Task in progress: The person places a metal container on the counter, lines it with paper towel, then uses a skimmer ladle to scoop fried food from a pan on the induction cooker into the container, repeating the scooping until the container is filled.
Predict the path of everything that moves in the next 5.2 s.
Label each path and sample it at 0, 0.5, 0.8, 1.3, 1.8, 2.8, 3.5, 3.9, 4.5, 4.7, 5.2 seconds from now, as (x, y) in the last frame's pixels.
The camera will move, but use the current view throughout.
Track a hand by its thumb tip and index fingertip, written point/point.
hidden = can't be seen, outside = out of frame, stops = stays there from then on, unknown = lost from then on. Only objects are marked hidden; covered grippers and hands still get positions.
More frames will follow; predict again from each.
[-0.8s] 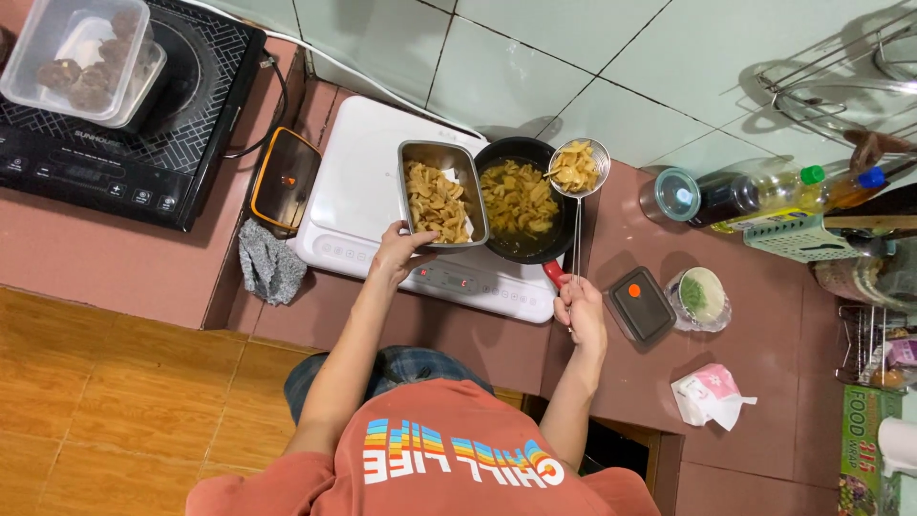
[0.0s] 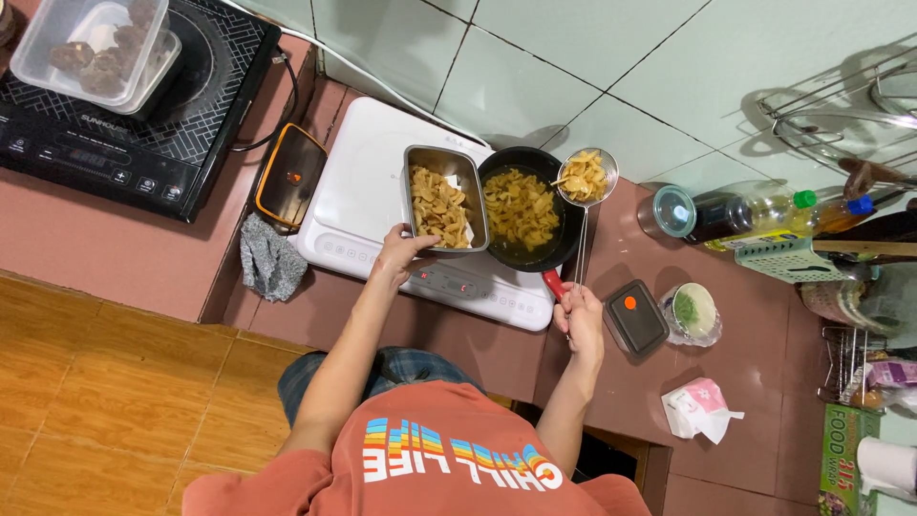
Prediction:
metal skimmer ladle: (587, 183) (593, 181) (595, 181) (594, 179) (603, 172) (563, 195) (578, 181) (546, 221) (467, 185) (478, 184) (549, 191)
right hand: (575, 287)/(562, 286) (577, 286)/(563, 284) (578, 286)/(564, 285) (577, 286)/(563, 284) (581, 288)/(567, 284) (560, 293)/(546, 294) (569, 295)/(555, 294) (548, 308)/(537, 307) (502, 307)/(503, 300) (511, 304)/(510, 299) (552, 289)/(542, 286)

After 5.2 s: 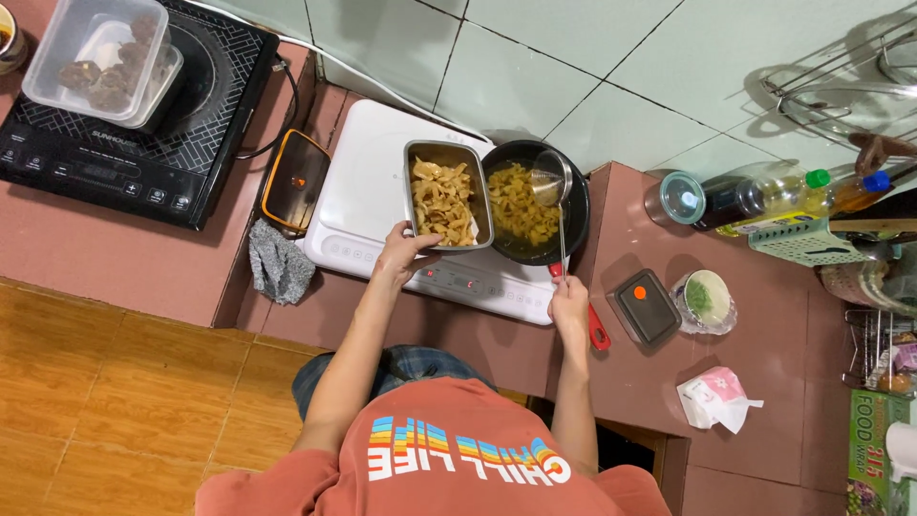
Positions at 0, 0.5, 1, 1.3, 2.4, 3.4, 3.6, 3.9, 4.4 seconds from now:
metal skimmer ladle: (552, 185) (556, 193) (531, 187) (510, 200) (537, 195) (581, 180) (582, 180) (586, 177) (592, 174)
right hand: (558, 283)/(548, 282) (545, 274)/(548, 272) (536, 270)/(533, 264) (532, 281)/(524, 283) (556, 279)/(544, 285) (577, 286)/(562, 286) (578, 285)/(563, 285) stops

